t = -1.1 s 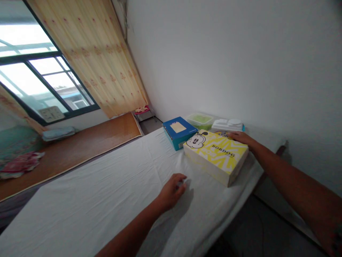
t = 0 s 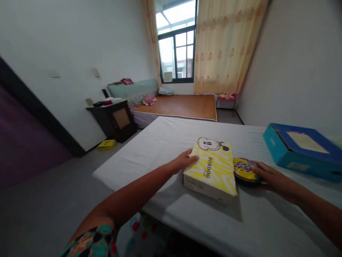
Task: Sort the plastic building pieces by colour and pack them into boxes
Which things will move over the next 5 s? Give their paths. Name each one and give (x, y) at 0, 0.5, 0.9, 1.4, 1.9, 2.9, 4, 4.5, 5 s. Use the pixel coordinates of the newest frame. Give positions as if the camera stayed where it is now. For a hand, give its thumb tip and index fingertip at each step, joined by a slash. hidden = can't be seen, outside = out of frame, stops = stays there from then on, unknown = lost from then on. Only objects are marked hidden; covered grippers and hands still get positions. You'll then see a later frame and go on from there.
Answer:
yellow Bobdog shoebox: (212, 167) (146, 155) (135, 160) (132, 156) stops
round yellow patterned tin: (246, 171) (171, 155) (162, 164) (163, 161) stops
blue shoebox: (305, 149) (305, 149) (305, 149) (305, 149) (305, 149) (301, 144) (200, 131) (177, 128) (156, 124)
left hand: (201, 158)/(201, 153) (139, 148)/(141, 146) (130, 149)/(129, 146) (187, 157)/(189, 150) (261, 175)/(270, 171) (291, 155)/(289, 142) (241, 183)/(242, 179) unknown
right hand: (249, 166)/(245, 162) (175, 152)/(176, 148) (168, 161)/(169, 155) (257, 149)/(255, 140) outside outside/(338, 151) (207, 132)/(211, 128) unknown

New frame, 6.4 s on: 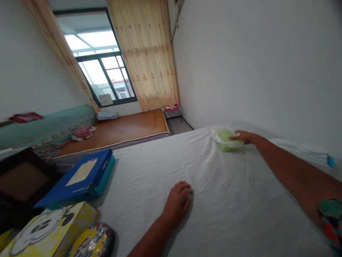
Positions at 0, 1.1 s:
left hand: (190, 197)/(194, 192) (199, 202)/(200, 195)

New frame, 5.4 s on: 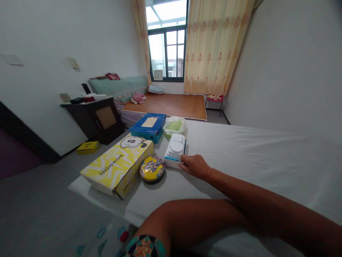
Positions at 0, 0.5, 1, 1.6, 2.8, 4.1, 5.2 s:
white box with moulded tray: (176, 150) (170, 148) (171, 148) (172, 148) (167, 148) stops
right hand: (180, 165)/(182, 163) (171, 165)/(172, 162) (228, 149)/(222, 145) (247, 166)/(240, 163) (233, 163)/(229, 167) (231, 167)/(228, 171) (243, 155)/(230, 157)

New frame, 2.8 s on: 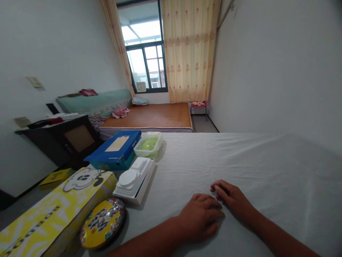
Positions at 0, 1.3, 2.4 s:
right hand: (215, 187)/(212, 191) (213, 193)/(211, 197) (225, 174)/(211, 178)

